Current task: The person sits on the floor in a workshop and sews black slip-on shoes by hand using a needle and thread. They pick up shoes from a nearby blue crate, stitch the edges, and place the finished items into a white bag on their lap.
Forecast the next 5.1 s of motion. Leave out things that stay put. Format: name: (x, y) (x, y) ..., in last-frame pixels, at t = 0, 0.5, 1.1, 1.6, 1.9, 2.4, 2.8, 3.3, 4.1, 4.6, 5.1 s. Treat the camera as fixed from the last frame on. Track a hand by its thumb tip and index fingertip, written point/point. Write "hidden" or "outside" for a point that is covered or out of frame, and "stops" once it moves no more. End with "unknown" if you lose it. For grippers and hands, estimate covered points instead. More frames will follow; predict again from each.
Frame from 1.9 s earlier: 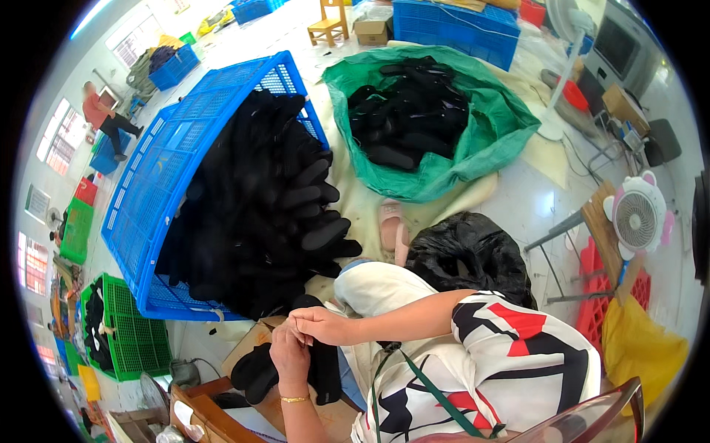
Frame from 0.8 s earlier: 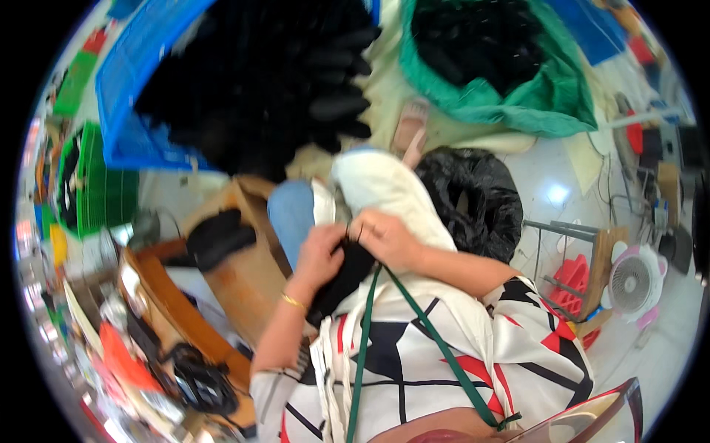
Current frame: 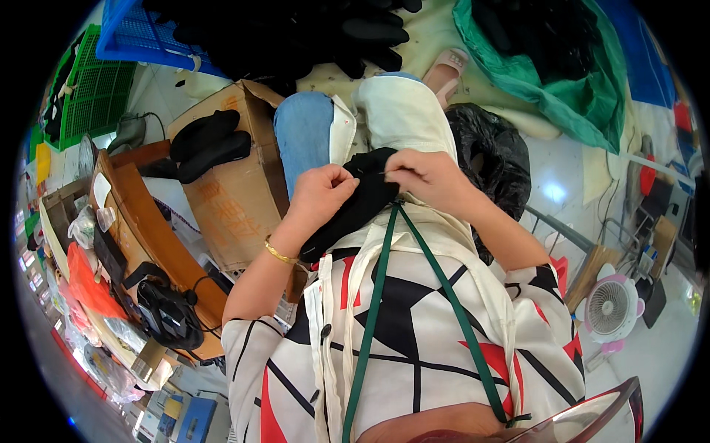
black slip-on shoe: (355, 204) (346, 211) (355, 199) (361, 197) (362, 196) (361, 199) (356, 205) (355, 206) (369, 192) (378, 183) (359, 181)
needle with black thread: (383, 174) (355, 172) hidden hidden hidden hidden (367, 166) (361, 162) (437, 139) (461, 106) hidden
left hand: (354, 182)/(347, 184) (351, 173)/(351, 176) (354, 174)/(345, 179) (367, 167)/(352, 163) (370, 166)/(357, 149) (374, 168)/(372, 176) (359, 180)/(354, 184) (355, 173)/(356, 177) (366, 171)/(362, 175) (376, 161)/(371, 162) (372, 148)/(368, 149)
right hand: (398, 174)/(396, 173) (363, 175)/(365, 171) (454, 145)/(453, 155) (460, 131)/(460, 141) (519, 158)/(521, 164) (451, 231)/(461, 228) (377, 170)/(377, 167) (373, 150)/(374, 152) (445, 113)/(443, 116) (500, 66)/(498, 65) (377, 202)/(398, 187)

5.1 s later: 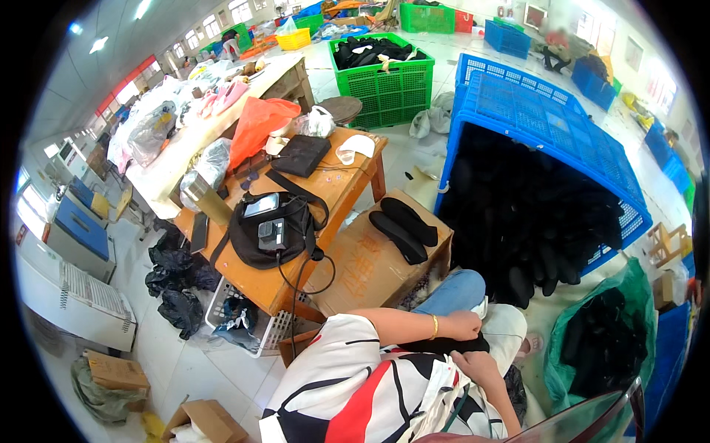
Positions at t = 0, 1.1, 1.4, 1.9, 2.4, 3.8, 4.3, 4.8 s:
black slip-on shoe: (446, 344) (464, 344) (468, 344) (468, 341) (463, 347) (453, 344) (464, 345) (470, 347)
needle with black thread: hidden hidden hidden hidden hidden (476, 337) (503, 336) (516, 336)
metal thread snips: hidden (486, 335) (487, 334) (488, 331) (485, 332) hidden hidden (490, 363)
right hand: (454, 359)/(465, 365) (478, 337)/(476, 341) (479, 337)/(476, 340) (481, 335)/(479, 341) (484, 336)/(483, 339) (477, 340)/(481, 347) (494, 347)/(502, 349) (542, 331)/(539, 330)

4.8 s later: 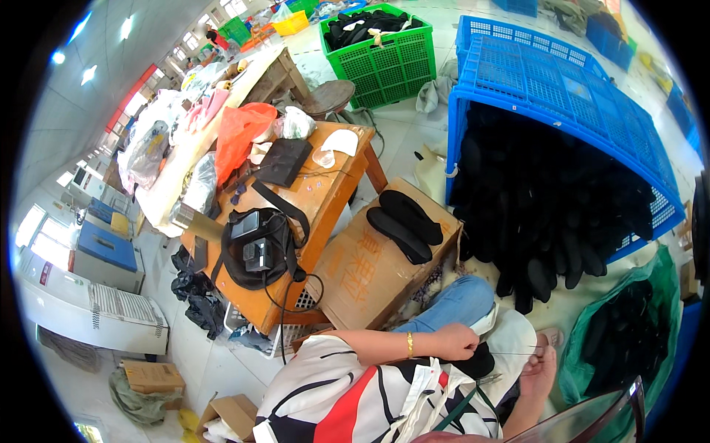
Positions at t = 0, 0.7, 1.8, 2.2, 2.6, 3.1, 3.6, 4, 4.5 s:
black slip-on shoe: (468, 363) (470, 362) (459, 323) (452, 320) (462, 326) hidden hidden hidden hidden
needle with black thread: (521, 353) (546, 374) hidden hidden (526, 341) (573, 365) (517, 356) (505, 354) (503, 353)
small black bow: hidden hidden hidden hidden hidden hidden (472, 349) (472, 349) (454, 330)
left hand: (469, 353)/(467, 352) (466, 363)/(456, 357) (466, 338)/(464, 332) (461, 344)/(460, 335) (463, 328)/(450, 329) (479, 315)/(476, 303) (457, 281)/(448, 280) (430, 274)/(425, 269) (449, 331)/(449, 323)
right hand: (550, 350)/(547, 349) (576, 364)/(566, 370) (491, 334)/(492, 344) (477, 330)/(488, 327) (484, 329)/(493, 330) (596, 375)/(591, 365) (499, 352)/(496, 350) (482, 354)/(482, 350) (476, 352)/(477, 348)

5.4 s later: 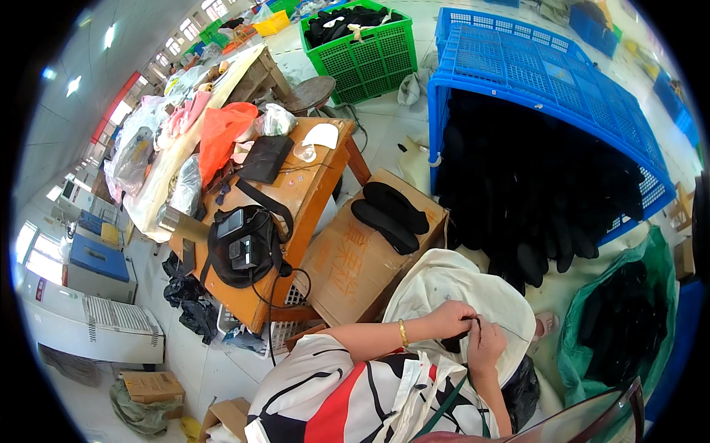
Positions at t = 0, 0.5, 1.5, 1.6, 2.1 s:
left hand: (476, 323)/(474, 320) (475, 321)/(474, 321) (467, 325)/(470, 321) (467, 325)/(470, 322) (462, 313)/(466, 304)
right hand: (476, 322)/(479, 318) (491, 321)/(492, 317) (474, 329)/(480, 325) (474, 329)/(481, 325) (473, 356)/(485, 366)

